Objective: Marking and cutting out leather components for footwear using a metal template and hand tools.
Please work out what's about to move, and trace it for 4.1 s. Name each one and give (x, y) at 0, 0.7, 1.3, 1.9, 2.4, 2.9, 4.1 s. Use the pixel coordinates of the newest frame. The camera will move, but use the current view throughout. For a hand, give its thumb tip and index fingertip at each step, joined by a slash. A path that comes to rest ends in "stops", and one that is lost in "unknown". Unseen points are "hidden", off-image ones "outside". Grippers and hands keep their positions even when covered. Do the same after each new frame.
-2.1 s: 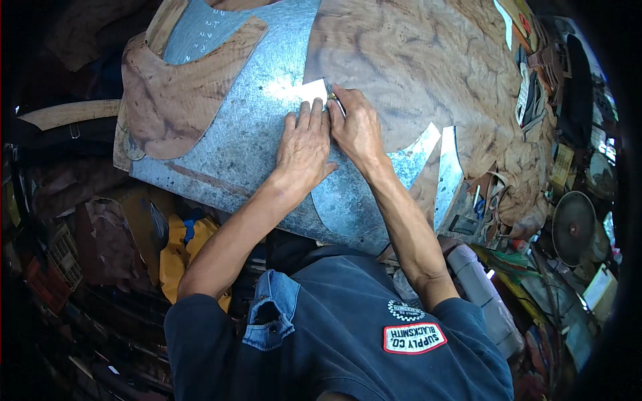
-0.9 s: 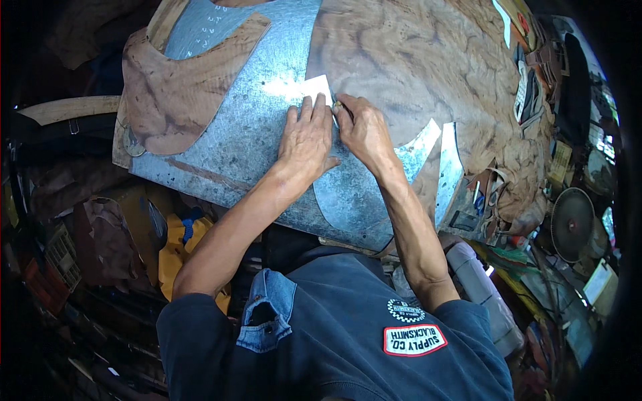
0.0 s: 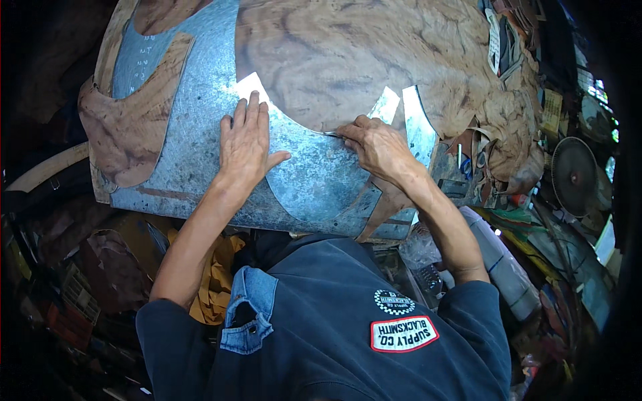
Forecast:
metal-handled cutting knife: (341, 136) (371, 104) (395, 79) (401, 99) (396, 97) hidden (391, 114)
left hand: (281, 156)/(262, 104) (280, 158)/(261, 109) (274, 161)/(256, 111) (338, 150)/(348, 108) (359, 144)/(376, 107) (359, 144)/(376, 107) (355, 161)/(376, 118)
right hand: (353, 140)/(342, 129) (395, 107)/(378, 107) (401, 80)/(392, 79) (408, 105)/(403, 92) (401, 107)/(397, 94) (406, 108)/(400, 97) (393, 117)/(400, 103)

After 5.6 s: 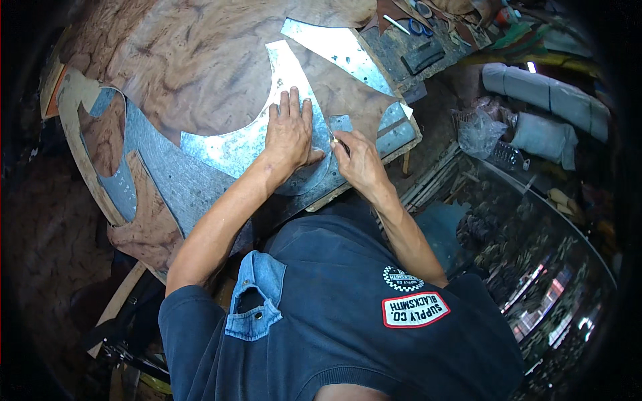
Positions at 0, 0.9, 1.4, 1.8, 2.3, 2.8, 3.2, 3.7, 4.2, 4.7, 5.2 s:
metal-handled cutting knife: (338, 142) (322, 209) (373, 92) (399, 75) (359, 83) (325, 71) (328, 76) (351, 79) (318, 42) (316, 42) (385, 70)
pointed brown leather offcut: (346, 98) (346, 98) (346, 98) (369, 80) (336, 52) (334, 45) (334, 45) (334, 45) (330, 44) (314, 58) (354, 94)
left hand: (317, 153)/(305, 99) (327, 146)/(312, 90) (327, 149)/(310, 92) (318, 149)/(304, 95) (307, 86)/(300, 67) (309, 72)/(307, 58) (308, 68)/(306, 56) (304, 71)/(301, 56) (302, 70)/(294, 67) (300, 88)/(292, 87) (299, 69)/(299, 56)
right hand: (336, 145)/(337, 135) (324, 189)/(326, 187) (369, 97)/(376, 80) (385, 82)/(392, 78) (359, 83)/(354, 65) (329, 78)/(324, 67) (332, 82)/(327, 72) (348, 80)/(344, 69) (312, 45)/(317, 39) (312, 50)/(317, 47) (383, 73)/(379, 62)

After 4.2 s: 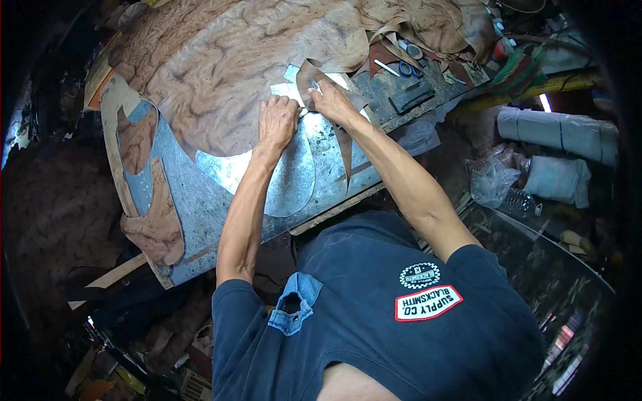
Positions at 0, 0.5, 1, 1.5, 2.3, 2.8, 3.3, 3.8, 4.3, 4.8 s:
metal-handled cutting knife: (316, 87) (315, 87) (371, 111) (330, 130) (323, 138) (330, 142) (360, 166) (369, 174) (342, 115) (360, 78)
pointed brown leather offcut: (323, 88) (303, 99) (310, 123) (310, 123) (310, 123) (310, 123) (310, 123) (310, 123) (331, 117) (347, 77)
left hand: (300, 111)/(294, 109) (297, 126)/(292, 125) (297, 110)/(298, 98) (314, 137)/(301, 113) (306, 131)/(308, 121) (305, 132)/(307, 120) (340, 164)/(338, 147) (338, 161)/(337, 148) (348, 166)/(312, 131) (341, 168)/(328, 146)
right hand: (309, 89)/(317, 85) (310, 94)/(317, 92) (368, 113)/(367, 104) (330, 137)/(327, 120) (322, 141)/(317, 129) (331, 145)/(327, 132) (360, 169)/(355, 157) (374, 177)/(368, 168) (340, 127)/(346, 105) (355, 84)/(357, 77)

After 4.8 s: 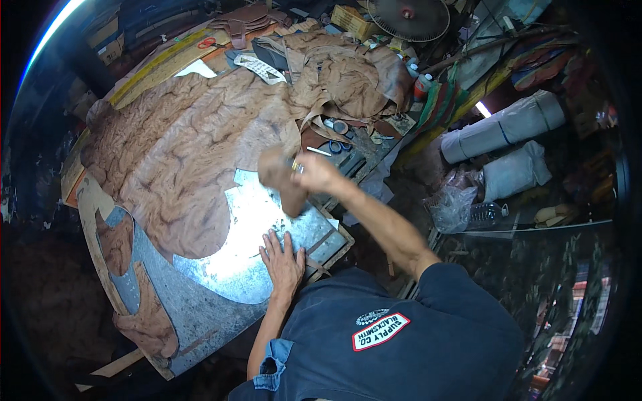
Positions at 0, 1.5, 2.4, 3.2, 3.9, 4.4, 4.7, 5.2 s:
curved metal template: (241, 263) (238, 271) (247, 214) (243, 215) (241, 210) (251, 208) stops
metal-handled cutting knife: (298, 168) (286, 244) (308, 222) (313, 222) (304, 217) (311, 194) (316, 180) (316, 180)
white marking pen: (319, 151) (319, 151) (319, 151) (319, 151) (319, 151) (319, 151) (321, 148) (301, 137)
curved brown leather piece: hidden hidden (238, 281) (114, 239) (120, 242) (111, 243) (65, 238) (213, 313)
left hand: (301, 251)/(285, 234) (216, 289)/(216, 283) (221, 294)/(232, 296) (101, 248)/(97, 237) (121, 226)/(119, 219) (90, 242)/(88, 239) (66, 263)/(60, 251) (190, 322)/(181, 317)
right hand: (294, 176)/(295, 168) (270, 232)/(273, 228) (300, 203)/(305, 202) (307, 203)/(313, 200) (295, 206)/(305, 197) (321, 164)/(324, 160) (325, 152)/(328, 144) (306, 148)/(308, 145)

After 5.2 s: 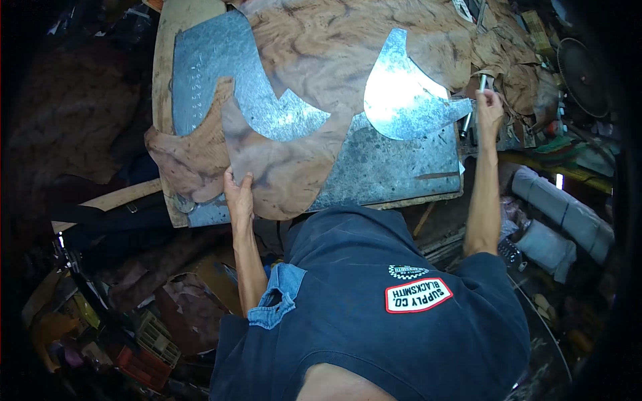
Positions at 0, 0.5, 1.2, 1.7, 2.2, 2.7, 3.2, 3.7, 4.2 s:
white marking pen: (483, 84) (349, 152) (347, 153) (360, 151) (367, 132) (354, 152) (348, 153) (347, 156) (373, 164)
curved brown leather piece: (283, 172) (288, 169) (274, 167) (274, 167) (277, 170) (272, 167) stops
left hand: (251, 171)/(240, 161) (254, 170)/(234, 158) (328, 169)/(313, 143) (332, 168)/(317, 143) (337, 162)/(321, 136) (319, 153)/(314, 141) (316, 153)/(313, 146) (316, 153)/(313, 144) (313, 154)/(305, 132)
right hand: (475, 93)/(476, 93) (349, 151)/(346, 148) (346, 151)/(345, 149) (357, 148)/(353, 147) (365, 134)/(359, 127) (349, 151)/(348, 147) (344, 155)/(343, 151) (343, 156)/(344, 155) (373, 147)/(364, 151)

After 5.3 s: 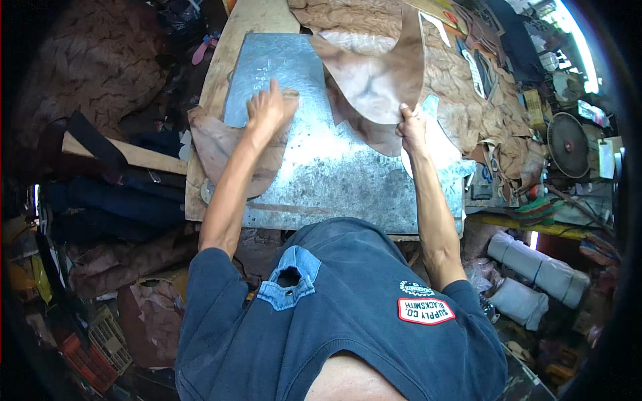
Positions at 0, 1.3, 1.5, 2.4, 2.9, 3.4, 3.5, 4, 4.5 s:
white marking pen: hidden (343, 159) (352, 162) (357, 158) (334, 143) (436, 113) (396, 132) (342, 159) (344, 161)
curved brown leather piece: (379, 80) (378, 105) (378, 105) (378, 105) (378, 105) hidden hidden hidden hidden
curved brown leather piece: (229, 150) (229, 150) (229, 150) (261, 158) (290, 152) (389, 99) stops
curved brown leather piece: hidden hidden hidden (335, 147) (299, 152) (263, 159) stops
left hand: (301, 105)/(277, 78) (325, 171)/(320, 148) (325, 169)/(321, 147) (316, 161)/(317, 136) (271, 132)/(265, 106) (317, 167)/(309, 145) (326, 173)/(319, 149) stops
right hand: (402, 106)/(404, 109) (335, 161)/(332, 157) (342, 161)/(339, 162) (348, 150)/(338, 163) (326, 141)/(327, 131) (424, 105)/(421, 107) (407, 115)/(392, 123) (338, 159)/(335, 156) (339, 159)/(337, 160)

